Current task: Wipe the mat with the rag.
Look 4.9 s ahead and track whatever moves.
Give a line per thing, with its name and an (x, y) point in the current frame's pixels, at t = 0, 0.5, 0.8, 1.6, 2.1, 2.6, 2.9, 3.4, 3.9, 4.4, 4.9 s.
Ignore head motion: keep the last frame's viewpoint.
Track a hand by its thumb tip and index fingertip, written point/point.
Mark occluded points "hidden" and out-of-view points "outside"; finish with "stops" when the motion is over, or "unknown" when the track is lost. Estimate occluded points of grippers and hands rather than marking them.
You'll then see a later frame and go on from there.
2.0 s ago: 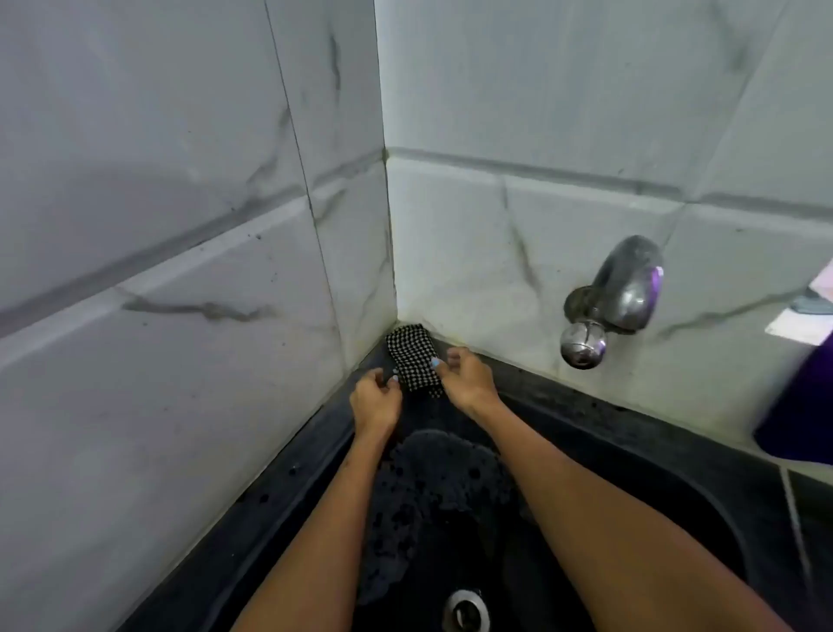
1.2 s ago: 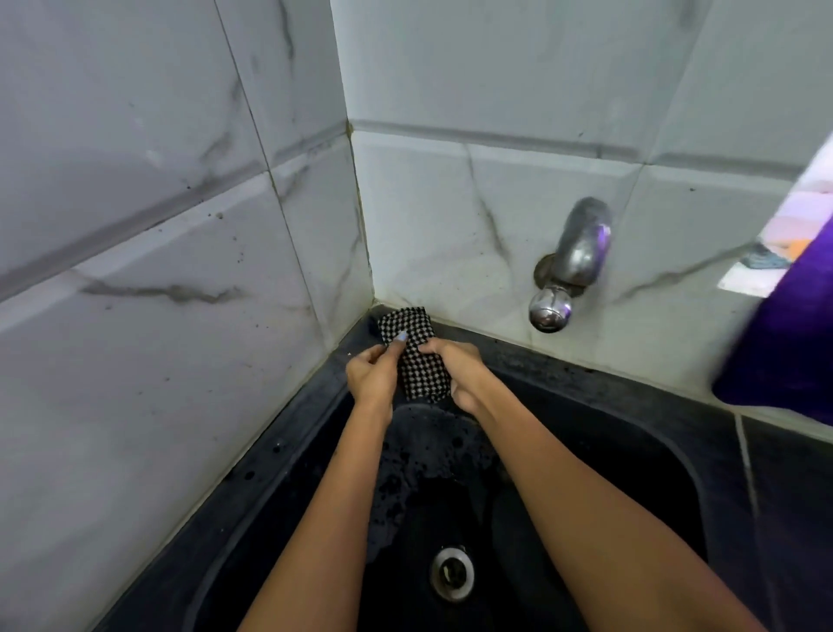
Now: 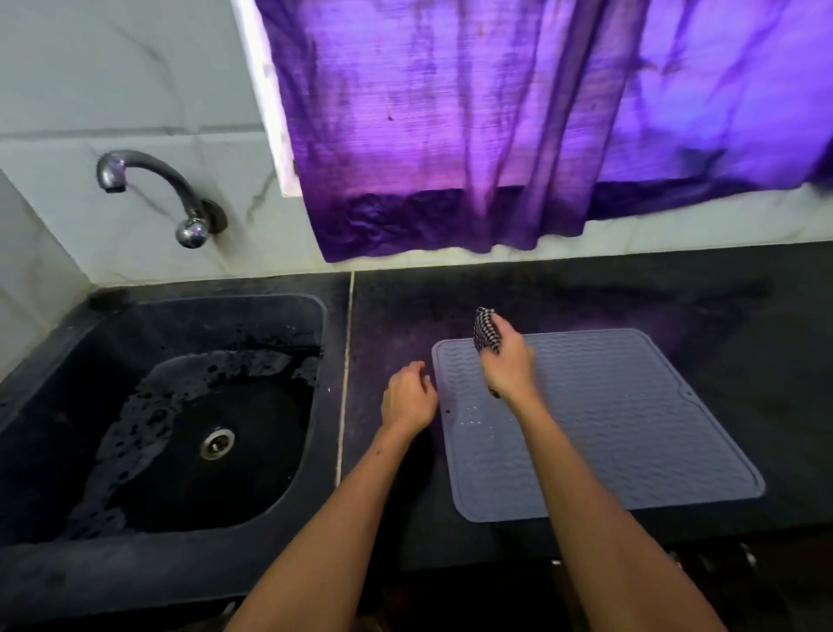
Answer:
black-and-white checkered rag: (487, 336) (447, 371) (477, 341) (493, 350) (515, 324) (552, 326) (548, 339) (580, 325) (619, 307) (615, 334) (617, 336)
left hand: (423, 376)/(420, 362) (430, 384)/(420, 353) (441, 379)/(430, 351) stops
right hand: (487, 352)/(497, 314) (450, 395)/(450, 365) (484, 363)/(489, 331) (490, 383)/(485, 340) (521, 347)/(516, 311) (561, 324)/(562, 308) (540, 369)/(540, 331) (586, 341)/(586, 315) (621, 321)/(629, 301) (620, 325)/(618, 310) (618, 352)/(611, 326)

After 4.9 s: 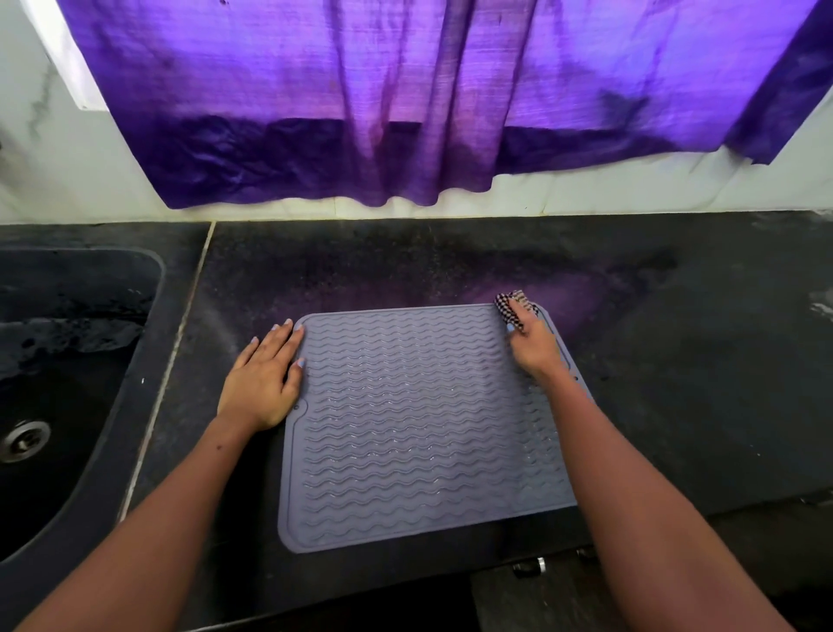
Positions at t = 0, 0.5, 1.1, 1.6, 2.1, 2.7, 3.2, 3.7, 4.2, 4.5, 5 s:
black-and-white checkered rag: (513, 311) (522, 333) (531, 362) (555, 390) (596, 391) (606, 421) (562, 413) (493, 392) (428, 380) (447, 371) (370, 378)
left hand: (298, 362)/(296, 325) (298, 361)/(296, 325) (296, 364)/(294, 329) (298, 419)/(288, 378) (293, 425)/(289, 379) (293, 430)/(284, 386) (287, 428)/(281, 385) stops
right hand: (511, 330)/(509, 300) (519, 362)/(521, 320) (533, 397)/(531, 351) (571, 418)/(566, 374) (600, 424)/(612, 383) (605, 424)/(612, 393) (569, 414)/(567, 383) (489, 422)/(487, 377) (418, 416)/(422, 363) (446, 366)/(452, 338) (367, 409)/(361, 361)

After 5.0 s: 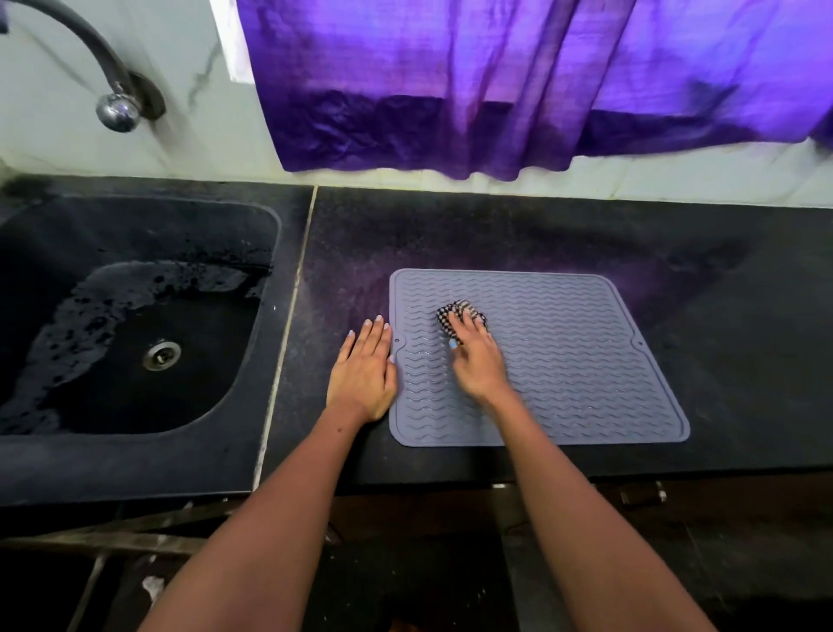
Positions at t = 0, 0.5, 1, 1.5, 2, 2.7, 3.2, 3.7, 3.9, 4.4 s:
black-and-white checkered rag: (459, 322) (422, 327) (415, 346) (446, 327) (481, 354) (513, 346) (507, 360) (551, 374) (548, 374) (577, 370)
right hand: (456, 347)/(452, 308) (415, 357)/(412, 315) (399, 384)/(403, 337) (446, 349)/(454, 312) (481, 358)/(489, 328) (513, 351)/(518, 320) (502, 389)/(490, 349) (523, 403)/(539, 364) (528, 402)/(535, 362) (561, 401)/(567, 356)

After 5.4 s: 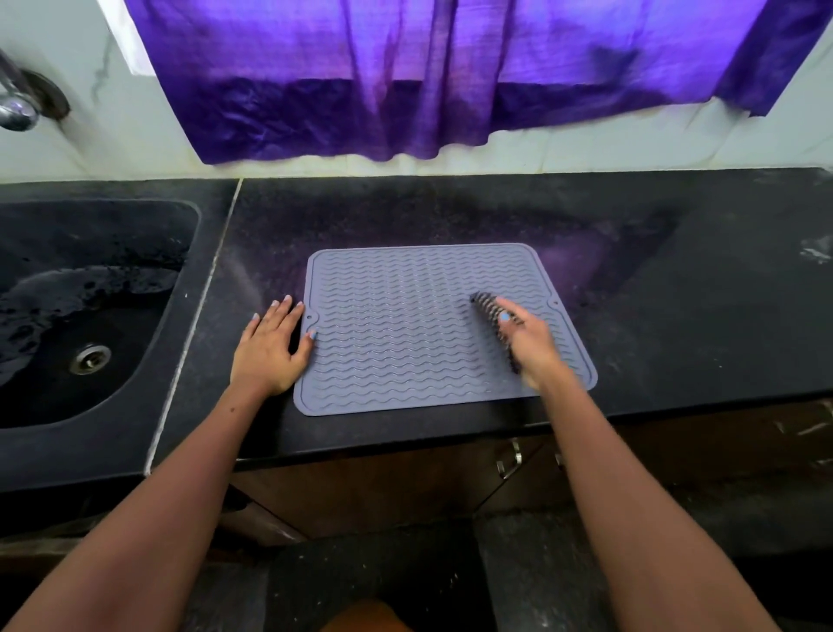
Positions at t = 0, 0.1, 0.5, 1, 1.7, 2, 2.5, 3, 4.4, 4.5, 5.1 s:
black-and-white checkered rag: (496, 323) (528, 305) (528, 315) (557, 325) (564, 337) (561, 331) (527, 309) (514, 263) (423, 253) (422, 255) (381, 264)
left hand: (311, 332)/(297, 303) (311, 331)/(297, 303) (311, 332)/(297, 304) (311, 331)/(297, 305) (311, 332)/(296, 305) (310, 332)/(296, 304) (310, 331)/(295, 304) (305, 317)/(294, 295) (304, 292)/(292, 274) stops
right hand: (501, 316)/(496, 297) (540, 298)/(539, 283) (516, 339)/(522, 301) (543, 339)/(554, 307) (544, 360)/(562, 324) (550, 349)/(552, 319) (505, 331)/(520, 295) (508, 272)/(519, 253) (405, 272)/(418, 240) (400, 278)/(414, 242) (363, 284)/(383, 254)

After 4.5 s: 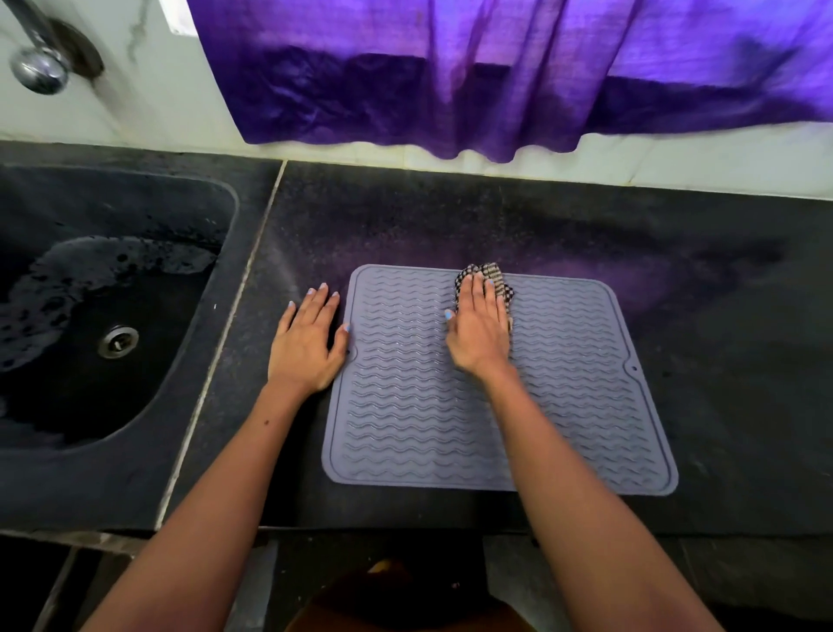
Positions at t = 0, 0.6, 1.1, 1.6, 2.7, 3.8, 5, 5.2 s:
black-and-white checkered rag: (483, 288) (436, 297) (437, 252) (396, 295) (367, 362) (451, 355) (508, 342) (483, 377)
left hand: (345, 326)/(332, 293) (344, 326)/(333, 292) (345, 323)/(332, 290) (344, 322)/(331, 290) (342, 323)/(332, 293) (334, 348)/(329, 316) stops
right hand: (454, 312)/(475, 271) (412, 320)/(439, 285) (429, 275)/(442, 250) (396, 301)/(401, 276) (365, 407)/(354, 353) (437, 384)/(446, 334) (508, 362)/(522, 325) (454, 404)/(478, 359)

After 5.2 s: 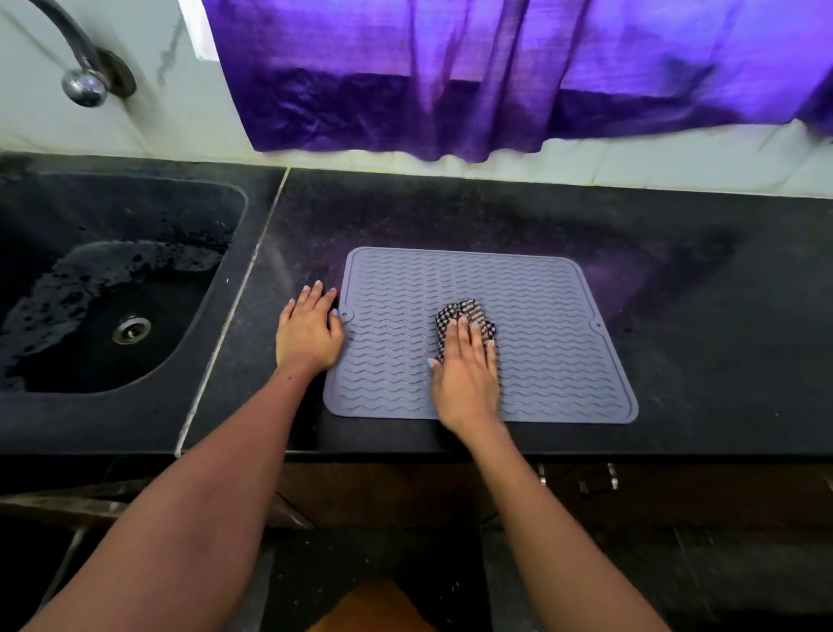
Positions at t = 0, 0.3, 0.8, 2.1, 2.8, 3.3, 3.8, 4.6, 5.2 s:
black-and-white checkered rag: (463, 326) (470, 326) (488, 326) (536, 325) (568, 323) (622, 302) (586, 335) (616, 289) (586, 293)
right hand: (439, 349)/(459, 312) (473, 324)/(472, 304) (465, 358)/(480, 316) (506, 345)/(528, 312) (547, 349)/(560, 313) (609, 314)/(622, 294) (590, 328)/(587, 313) (608, 301)/(622, 281) (577, 271)/(570, 271)

